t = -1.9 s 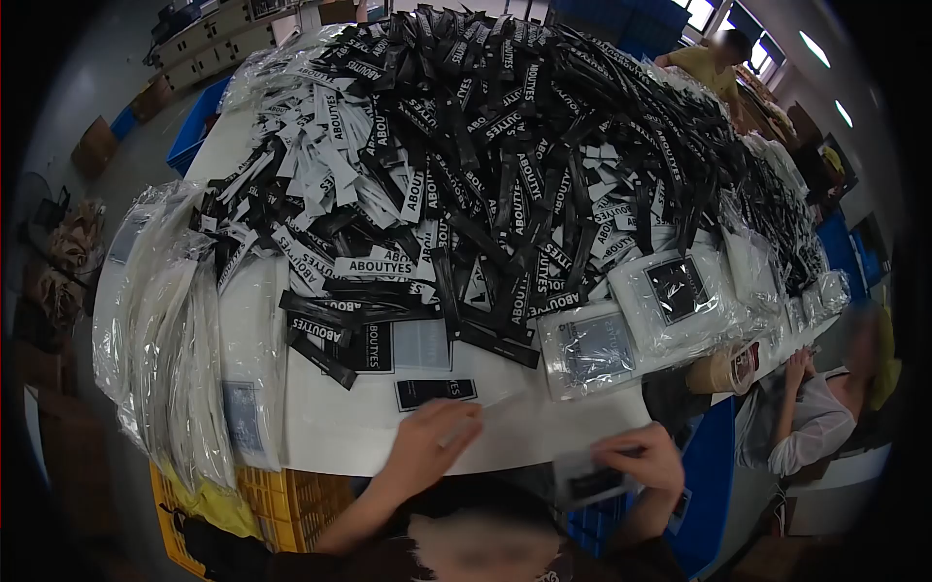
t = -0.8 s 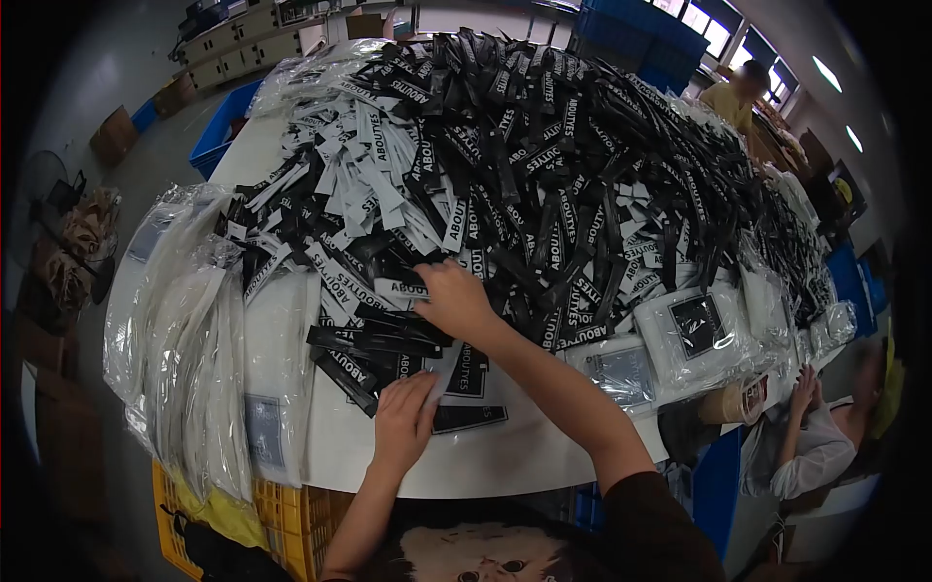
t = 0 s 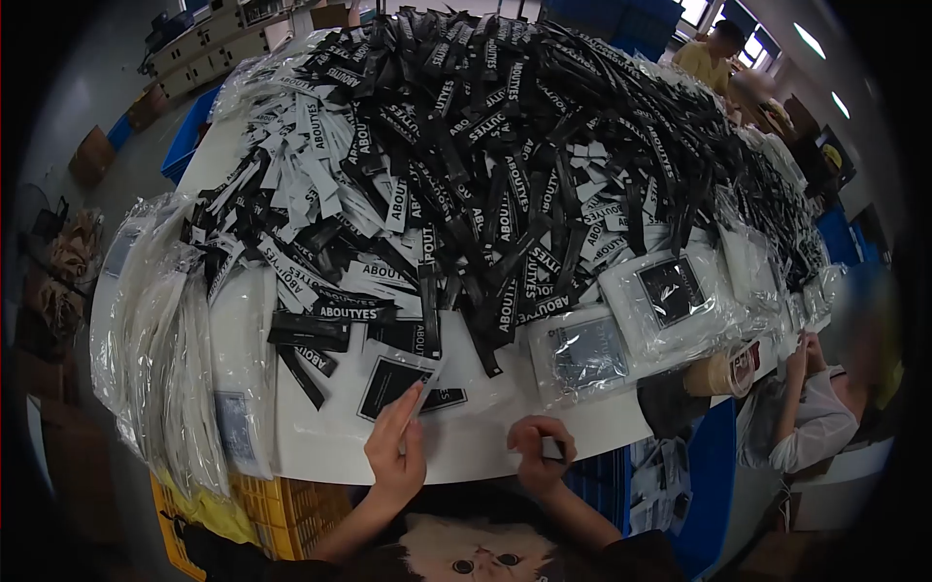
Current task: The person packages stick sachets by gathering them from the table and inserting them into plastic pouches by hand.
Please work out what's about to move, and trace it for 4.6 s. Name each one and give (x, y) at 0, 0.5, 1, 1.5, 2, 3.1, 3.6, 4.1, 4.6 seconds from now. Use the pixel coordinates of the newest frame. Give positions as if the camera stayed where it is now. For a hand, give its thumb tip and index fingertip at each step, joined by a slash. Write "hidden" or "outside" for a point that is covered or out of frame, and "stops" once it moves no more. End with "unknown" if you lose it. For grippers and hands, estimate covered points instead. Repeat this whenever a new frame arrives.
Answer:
frosted pouch with black label: (408, 390) (450, 423) (421, 429) (391, 440) (412, 460) (441, 464) (440, 467) (460, 472) hidden
bunch of black and white stick sachets: (548, 448) (515, 419) (472, 443) (429, 457) (515, 451) (479, 454) (451, 470) (462, 469) hidden
left hand: (412, 422)/(412, 391) (475, 477)/(484, 432) (430, 451)/(428, 429) (426, 457)/(430, 442) (481, 506)/(461, 449) (428, 444)/(425, 440) (440, 458)/(429, 447) (444, 445)/(449, 439) (394, 397)/(382, 372)
right hand: (523, 424)/(517, 425) (503, 423)/(504, 434) (437, 458)/(440, 448) (442, 459)/(424, 413) (472, 462)/(477, 451) (507, 426)/(508, 409) (475, 465)/(470, 459) (484, 444)/(481, 436) (599, 446)/(598, 415)

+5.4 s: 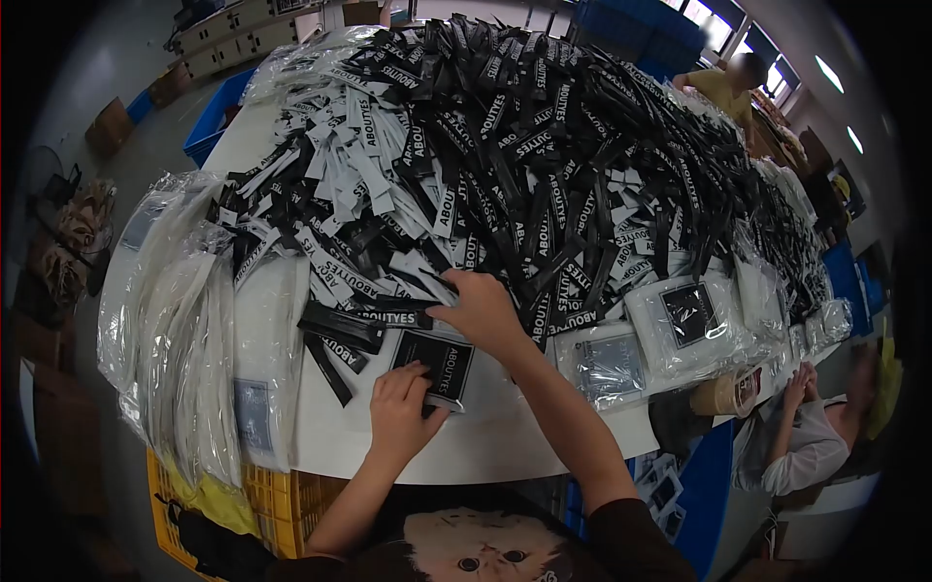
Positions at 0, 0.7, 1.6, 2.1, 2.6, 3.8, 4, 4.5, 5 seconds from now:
frosted pouch with black label: (447, 371) (452, 399) (467, 424) (462, 431) (494, 440) (485, 479) (489, 458) (512, 471) hidden
bunch of black and white stick sachets: (440, 288) (594, 465) (521, 447) (526, 448) (583, 421) (493, 480) (494, 467) (511, 468) hidden
left hand: (441, 402)/(430, 385) (457, 439)/(480, 395) (473, 466)/(470, 451) (466, 458)/(458, 428) (509, 473)/(499, 401) (494, 465)/(492, 459) (472, 440)/(467, 432) (510, 445)/(498, 447) (477, 414)/(487, 378)
right hand: (431, 311)/(445, 283) (576, 439)/(569, 445) (488, 467)/(496, 427) (505, 456)/(513, 421) (570, 413)/(567, 398) (501, 476)/(488, 460) (519, 456)/(510, 449) (533, 447)/(531, 439) (600, 425)/(596, 397)

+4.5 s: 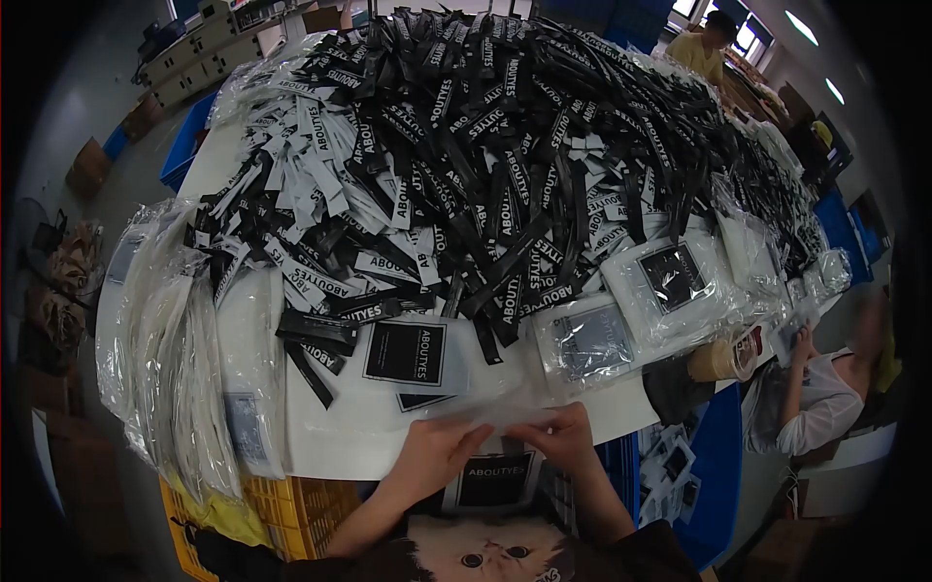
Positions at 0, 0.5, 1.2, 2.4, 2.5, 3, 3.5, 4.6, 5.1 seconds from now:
frosted pouch with black label: (419, 354) (419, 354) (399, 368) (455, 395) (453, 403) (437, 414) (438, 426) (461, 436) (469, 458)
bunch of black and white stick sachets: hidden hidden (385, 265) (565, 419) (534, 404) (503, 420) (529, 428) (526, 427) (479, 462)
left hand: (488, 432)/(477, 435) (456, 403)/(459, 365) (446, 418)/(447, 386) (472, 444)/(487, 402) (476, 453)/(491, 408) (455, 444)/(455, 430) (477, 465)/(458, 417) (483, 443)/(449, 384) (464, 449)/(460, 446)
right hand: (515, 433)/(513, 424) (584, 404)/(575, 374) (389, 278)/(390, 264) (530, 411)/(525, 425) (517, 402)/(514, 415) (472, 448)/(468, 406) (491, 435)/(498, 430) (504, 416)/(494, 404) (492, 460)/(483, 448)

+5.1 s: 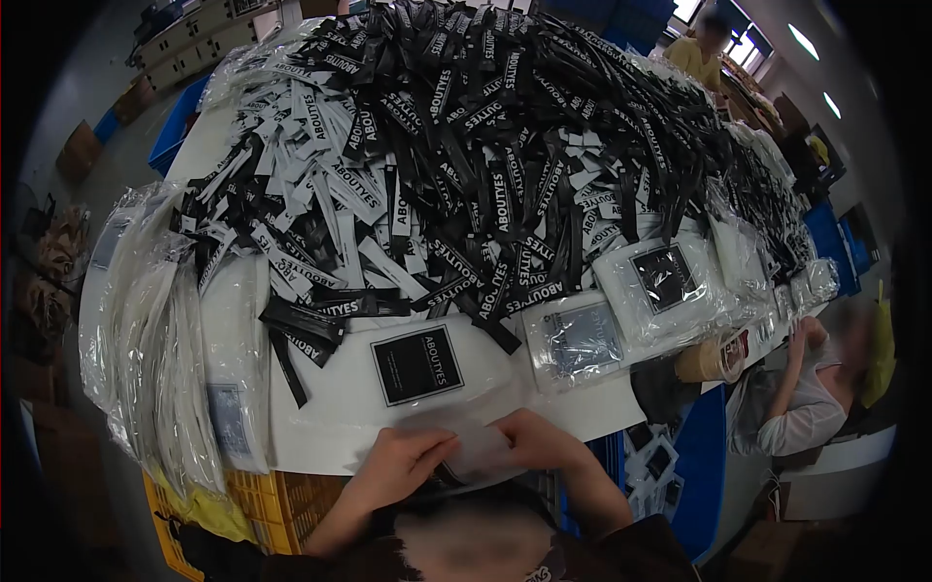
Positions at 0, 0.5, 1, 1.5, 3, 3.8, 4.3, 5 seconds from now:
frosted pouch with black label: (431, 362) (431, 362) (431, 362) (431, 362) (431, 362) (425, 363) (439, 394) (413, 421)
bunch of black and white stick sachets: hidden hidden hidden hidden (410, 235) (554, 412) (546, 415) (451, 440)
left hand: (454, 446)/(449, 442) (460, 434)/(455, 429) (319, 470)/(353, 416) (268, 523)/(260, 483) outside (449, 394)/(450, 364) (441, 443)/(462, 415) (449, 438)/(446, 420)
right hand: (481, 457)/(472, 445) (481, 447)/(476, 437) (645, 466)/(659, 415) (516, 434)/(494, 394) (396, 283)/(398, 260) (546, 402)/(550, 398) (520, 406)/(511, 416) (460, 441)/(446, 394)

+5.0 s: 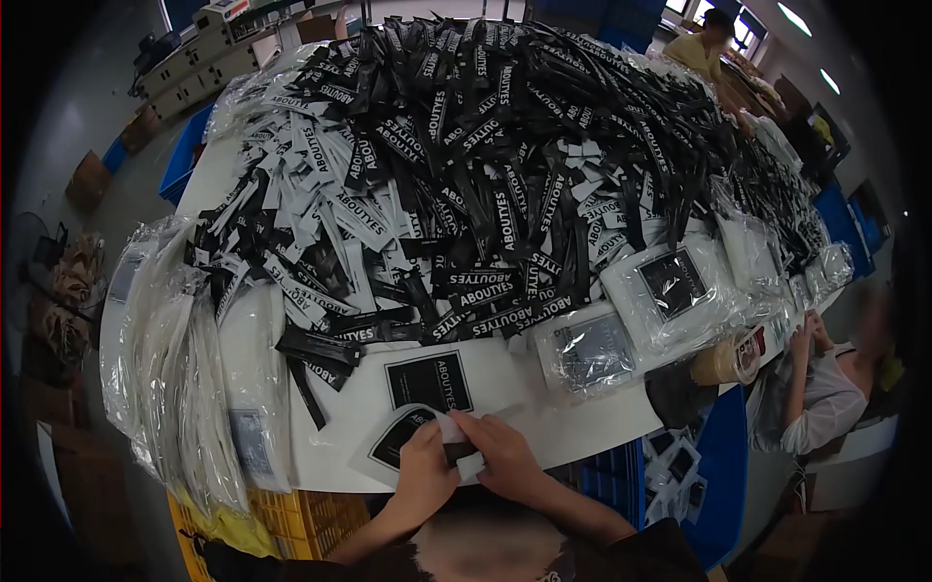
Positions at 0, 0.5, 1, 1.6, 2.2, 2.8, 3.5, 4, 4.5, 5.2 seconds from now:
frosted pouch with black label: (425, 441) (463, 453) (472, 454) (459, 466) (462, 472) (497, 455) hidden hidden hidden hidden
frosted pouch with black label: (443, 380) (443, 380) (443, 380) (443, 380) (443, 380) (443, 380) (443, 380) (429, 393) (420, 400) (446, 425)
bunch of black and white stick sachets: (465, 457) (568, 435) (562, 422) (486, 445) (463, 476) (497, 458) hidden hidden hidden hidden
bunch of black and white stick sachets: hidden hidden hidden hidden hidden hidden (477, 314) (362, 219) (467, 219) (576, 366)
left hand: (463, 454)/(459, 438) (515, 479)/(487, 410) (509, 476)/(487, 402) (457, 447)/(458, 440) (460, 464)/(456, 455) (483, 431)/(484, 435) (481, 422)/(477, 390) (464, 415)/(467, 391) (447, 419)/(433, 413) (471, 420)/(475, 399)
right hand: (474, 457)/(458, 413) (513, 447)/(512, 433) (586, 405)/(561, 385) (503, 451)/(494, 446) (490, 460)/(483, 462) (519, 432)/(521, 431) (489, 336)/(478, 312) (358, 237)/(360, 206) (449, 231)/(478, 238) (544, 349)/(543, 356)

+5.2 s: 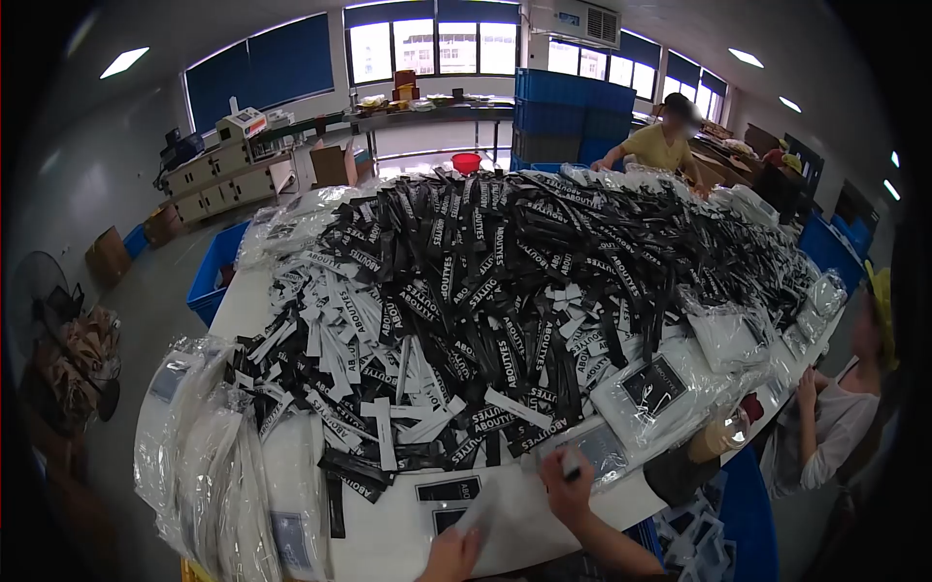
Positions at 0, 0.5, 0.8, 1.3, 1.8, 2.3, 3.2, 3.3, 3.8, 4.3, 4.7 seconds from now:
frosted pouch with black label: (469, 519) (450, 518) (461, 523) (442, 533) (447, 532) (463, 531) (478, 550) (473, 542) (502, 540) hidden hidden
bunch of black and white stick sachets: (569, 467) (549, 521) (521, 516) (480, 550) (534, 531) (530, 519) (486, 558) (480, 552) hidden hidden hidden
left hand: (489, 519)/(491, 503) (472, 537)/(473, 505) (501, 557)/(497, 514) (478, 545)/(482, 529) (499, 558)/(484, 510) (517, 555)/(485, 496) (473, 546)/(462, 544) (468, 534)/(456, 536) (494, 533)/(495, 532) (506, 523)/(501, 498) (496, 531)/(491, 500)
right hand: (543, 458)/(543, 464) (530, 512)/(531, 517) (504, 523)/(508, 530) (489, 552)/(476, 518) (501, 540)/(504, 532) (520, 518)/(514, 506) (504, 552)/(504, 555) (501, 538)/(498, 539) (517, 527)/(517, 524) (547, 488)/(546, 442) (496, 411)/(493, 388)

